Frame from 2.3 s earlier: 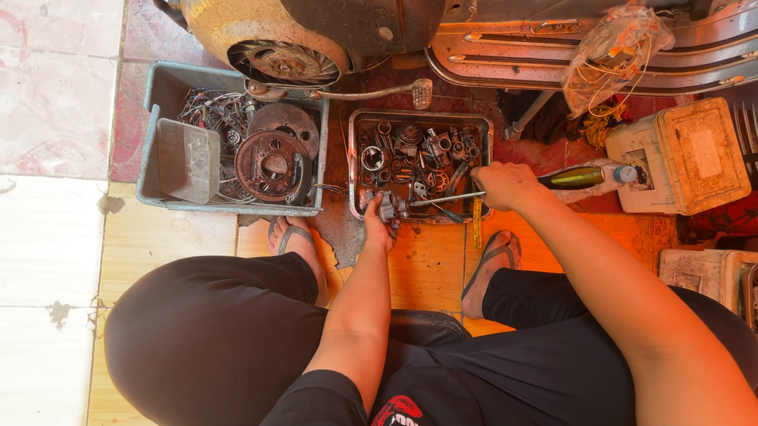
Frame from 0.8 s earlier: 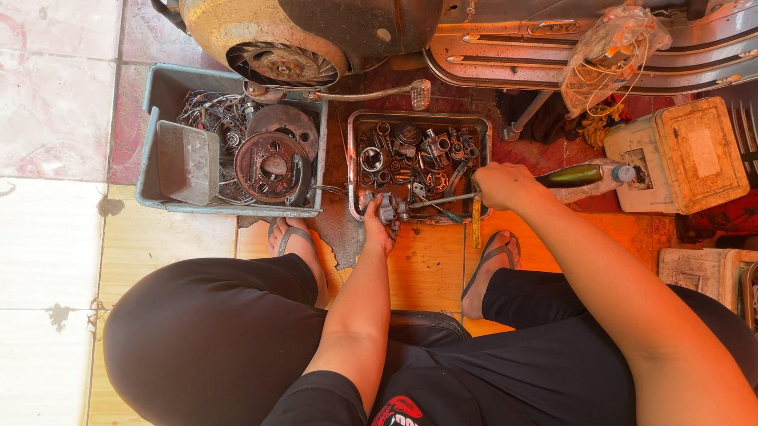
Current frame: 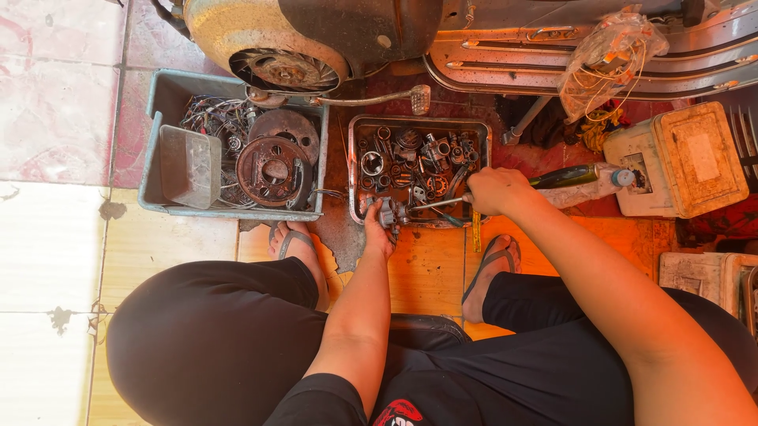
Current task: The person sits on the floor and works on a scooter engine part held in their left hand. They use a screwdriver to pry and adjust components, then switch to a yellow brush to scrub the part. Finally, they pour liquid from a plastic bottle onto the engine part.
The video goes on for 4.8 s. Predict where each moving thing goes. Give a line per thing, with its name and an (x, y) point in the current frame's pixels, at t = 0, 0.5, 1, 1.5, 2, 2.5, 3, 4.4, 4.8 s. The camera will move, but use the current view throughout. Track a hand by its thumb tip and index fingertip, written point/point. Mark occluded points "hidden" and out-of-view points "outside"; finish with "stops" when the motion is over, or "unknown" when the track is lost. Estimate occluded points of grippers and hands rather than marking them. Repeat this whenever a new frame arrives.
long screwdriver with green-black handle: (502, 192) (502, 189) (502, 188) (503, 186) (502, 185) (501, 187) (463, 204) (428, 231) (427, 217)
left hand: (383, 200)/(386, 205) (383, 200)/(386, 204) (381, 199)/(385, 204) (382, 200)/(386, 204) (380, 201)/(383, 204) (379, 201)/(384, 205) (376, 200)/(383, 204) (370, 197)/(370, 202) (366, 200)/(370, 205)
right hand: (471, 198)/(482, 199) (472, 199)/(481, 196) (473, 197)/(480, 192) (475, 197)/(482, 193) (474, 195)/(482, 193) (467, 198)/(475, 189) (444, 204)/(450, 206) (409, 235)/(410, 232) (417, 209)/(417, 210)

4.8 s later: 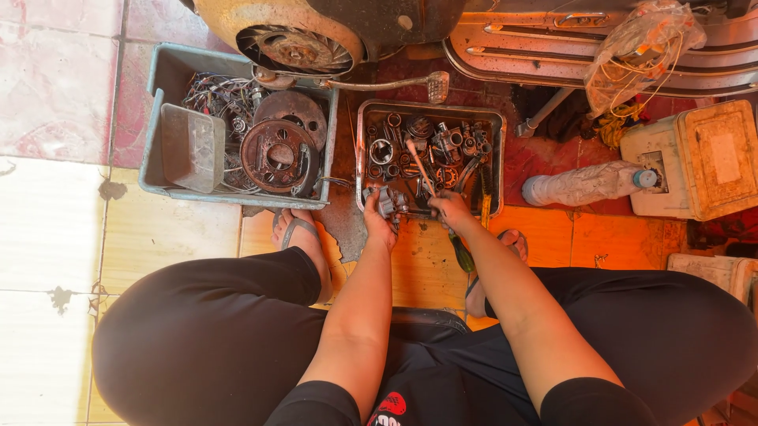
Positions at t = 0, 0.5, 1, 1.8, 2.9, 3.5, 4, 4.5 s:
grey metal carburetor: (391, 202) (393, 203) (385, 188) (406, 187) (420, 203) (400, 205) stops
long screwdriver with green-black handle: (441, 209) (444, 157) (431, 143) (430, 162) stops
yellow wire brush: (486, 207) (486, 207) (486, 207) (484, 206) (445, 188) (450, 188) (432, 208) (440, 209)
small round metal cap: hidden hidden hidden hidden hidden (443, 210) (431, 230) (428, 230)
left hand: (379, 190)/(383, 195) (383, 189)/(388, 194) (371, 175)/(381, 180) (393, 172)/(399, 178) (410, 187)/(412, 189) (385, 190)/(395, 189) (381, 190)/(393, 188) (379, 193)/(392, 192)
right hand: (430, 202)/(431, 203) (434, 145)/(428, 157) (427, 133)/(426, 143) (481, 207)/(501, 196) (435, 201)/(440, 202) (442, 208)/(445, 204) (433, 230)/(434, 224) (444, 224)/(450, 217)

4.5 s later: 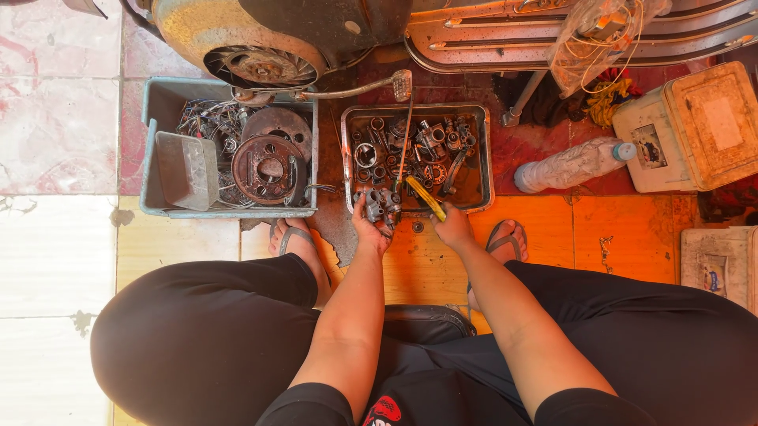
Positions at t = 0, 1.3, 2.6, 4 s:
grey metal carburetor: (380, 206) (398, 174) (415, 139) (423, 150)
yellow wire brush: (432, 205) (447, 163) (500, 94) (470, 123)
left hand: (362, 193)/(376, 191) (382, 157)/(397, 160) (384, 122)/(410, 114) (391, 127)/(417, 129)
right hand: (432, 217)/(438, 211) (451, 170)/(454, 172) (518, 83)/(516, 94) (457, 127)/(487, 120)

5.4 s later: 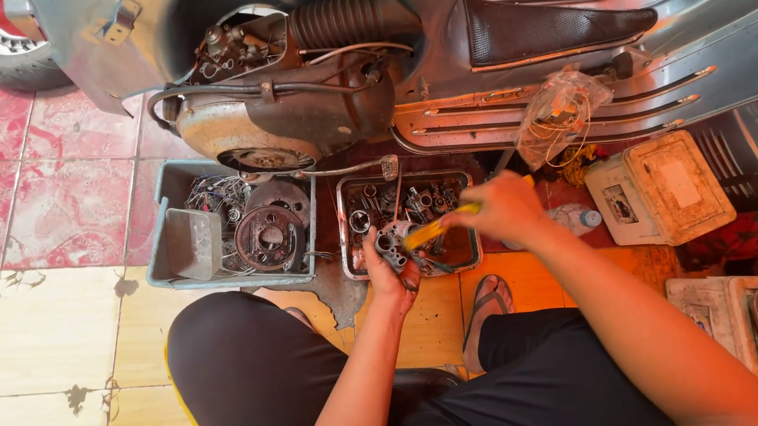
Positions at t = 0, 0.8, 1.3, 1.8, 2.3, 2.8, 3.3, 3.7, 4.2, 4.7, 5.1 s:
grey metal carburetor: (398, 244) (399, 243) (414, 247) (405, 246) (404, 244) (406, 246) (411, 249) (406, 248) stops
yellow wire brush: (457, 217) (455, 218) (471, 188) (466, 218) (461, 218) (479, 203) (483, 195) (471, 219) (467, 216) (472, 204) (473, 205)
right hand: (441, 221)/(469, 217) (438, 228)/(464, 215) (458, 193)/(486, 181) (450, 231)/(474, 215) (447, 229)/(477, 212) (462, 212)/(487, 205) (474, 202)/(504, 184) (456, 230)/(482, 211) (451, 226)/(478, 210) (456, 211)/(485, 205) (461, 208)/(489, 203)

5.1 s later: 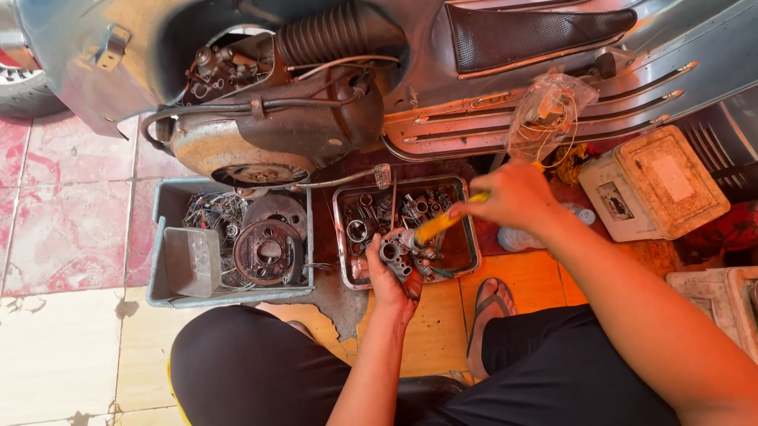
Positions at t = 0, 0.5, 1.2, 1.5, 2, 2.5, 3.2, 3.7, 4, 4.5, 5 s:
yellow wire brush: (464, 209) (464, 214) (459, 209) (449, 220) (460, 209) (463, 205) (461, 220) (461, 221) (470, 207) (465, 215) (463, 207)
right hand: (453, 212)/(481, 207) (448, 223)/(474, 211) (443, 220)/(471, 212) (431, 228)/(462, 217) (443, 214)/(471, 207) (445, 209)/(477, 202) (448, 230)/(479, 219) (444, 231)/(471, 213) (453, 216)/(481, 201) (448, 219)/(478, 203) (447, 211)/(474, 205)

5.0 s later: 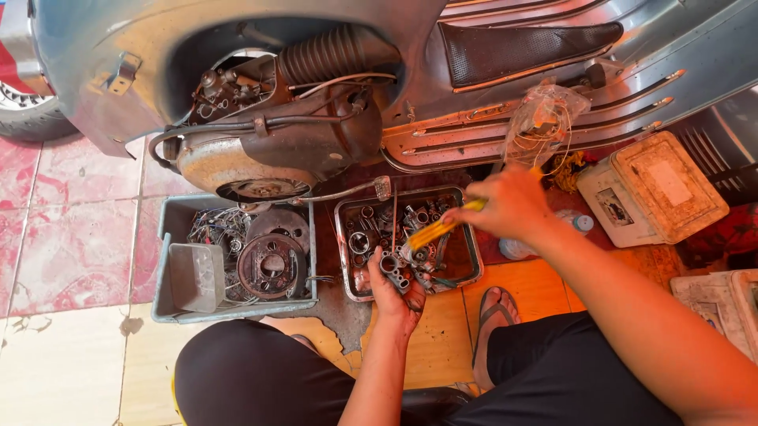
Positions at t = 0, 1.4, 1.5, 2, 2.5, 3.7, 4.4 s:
grey metal carburetor: (403, 264) (398, 262) (399, 267) (401, 263) (402, 265) (412, 252) (407, 237)
yellow wire brush: (461, 213) (447, 235) (459, 217) (452, 231) (467, 208) (454, 201) (455, 204)
left hand: (380, 247)/(403, 248) (376, 246)/(398, 248) (378, 247)/(403, 248) (380, 248)/(401, 249) (379, 245)/(398, 242) (410, 239)/(411, 237) (414, 253)/(392, 215)
right hand: (445, 217)/(471, 211) (433, 237)/(466, 226) (444, 222)/(468, 211) (436, 234)/(466, 225) (454, 206)/(493, 208) (442, 236)/(459, 219) (432, 232)/(452, 219)

